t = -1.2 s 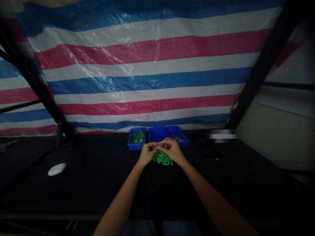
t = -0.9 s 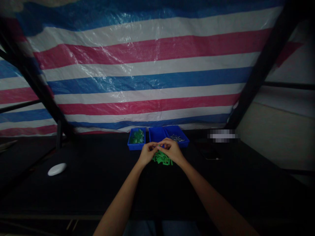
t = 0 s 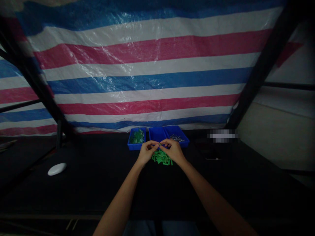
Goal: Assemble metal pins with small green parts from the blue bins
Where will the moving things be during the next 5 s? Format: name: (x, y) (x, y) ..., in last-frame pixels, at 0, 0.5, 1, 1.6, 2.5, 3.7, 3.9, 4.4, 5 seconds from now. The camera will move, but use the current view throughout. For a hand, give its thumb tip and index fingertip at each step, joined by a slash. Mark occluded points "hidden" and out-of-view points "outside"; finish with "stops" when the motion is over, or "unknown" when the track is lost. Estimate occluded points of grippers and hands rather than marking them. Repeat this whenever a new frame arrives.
small green part: (159, 144) (159, 144) (165, 139) hidden hidden hidden hidden hidden hidden
small green part: hidden hidden hidden hidden (151, 154) (158, 145) stops
left hand: (159, 146)/(160, 145) (159, 146)/(160, 145) (160, 150)/(160, 149) (156, 154)/(158, 153) (151, 155)/(151, 154) (160, 146)/(161, 146) stops
right hand: (161, 146)/(160, 144) (160, 145)/(159, 145) (167, 140)/(165, 139) (169, 138)/(168, 137) (170, 139)/(168, 138) (161, 146)/(159, 145) stops

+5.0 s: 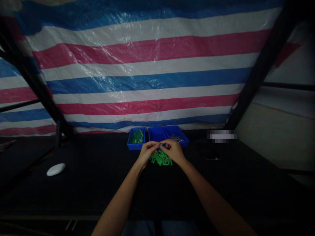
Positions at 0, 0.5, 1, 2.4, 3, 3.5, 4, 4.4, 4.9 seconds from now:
small green part: hidden hidden hidden hidden (149, 156) (152, 151) (157, 147) stops
left hand: (159, 144)/(160, 145) (159, 146)/(159, 145) (159, 146)/(161, 147) (153, 147)/(153, 146) (147, 158)/(151, 156) (154, 153)/(154, 152) (159, 150)/(158, 149) (161, 150)/(160, 149) (158, 148)/(159, 147)
right hand: (161, 146)/(159, 144) (161, 146)/(160, 145) (160, 145)/(159, 144) (166, 140)/(165, 140) (167, 141)/(165, 139) (161, 148)/(158, 145) (158, 149)/(157, 147) (158, 149)/(157, 147) (160, 147)/(159, 146)

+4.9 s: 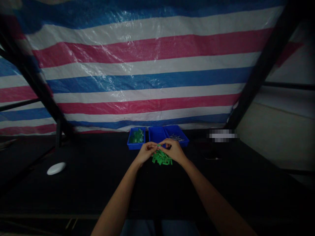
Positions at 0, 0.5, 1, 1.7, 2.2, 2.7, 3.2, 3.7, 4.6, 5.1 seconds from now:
small green part: (158, 146) (159, 145) (159, 145) (158, 146) (158, 146) (159, 144) (160, 144) (165, 139) hidden hidden
left hand: (159, 147)/(159, 146) (159, 147)/(159, 145) (160, 146)/(160, 146) (160, 147)/(161, 148) (159, 146)/(161, 145) (159, 146)/(159, 144) (159, 146)/(160, 144) (160, 155)/(161, 153) (159, 146)/(159, 145) (160, 147)/(159, 144)
right hand: (160, 147)/(159, 146) (161, 147)/(159, 145) (160, 147)/(158, 145) (159, 147)/(158, 144) (159, 147)/(159, 145) (161, 146)/(160, 144) (161, 145)/(160, 143) (167, 140)/(165, 138) (162, 146)/(160, 144) (161, 147)/(160, 145)

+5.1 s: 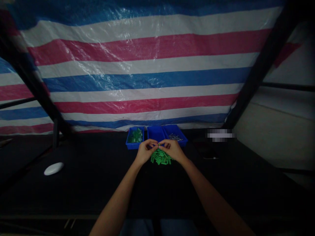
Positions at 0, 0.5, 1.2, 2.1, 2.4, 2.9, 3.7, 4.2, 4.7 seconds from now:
left hand: (158, 147)/(158, 143) (158, 146)/(158, 145) (158, 145)/(157, 146) (159, 147)/(159, 146) (160, 148)/(159, 148) (156, 144)/(157, 145) (159, 150)/(160, 151) (156, 149)/(157, 150) (158, 151)/(157, 150)
right hand: (159, 147)/(158, 145) (160, 147)/(159, 144) (159, 147)/(158, 145) (159, 148)/(157, 146) (160, 149)/(157, 147) (159, 146)/(158, 145) (166, 141)/(163, 138) (177, 156)/(176, 153) (168, 159)/(164, 151)

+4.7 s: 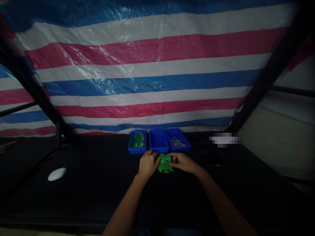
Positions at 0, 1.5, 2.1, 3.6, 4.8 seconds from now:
left hand: (161, 158)/(159, 155) (157, 149)/(158, 145) (163, 147)/(163, 145) (161, 148)/(161, 146) (161, 148)/(160, 146)
right hand: (171, 165)/(167, 157) (163, 144)/(160, 142) (163, 145)/(160, 142) (162, 148)/(161, 146) (163, 147)/(161, 141)

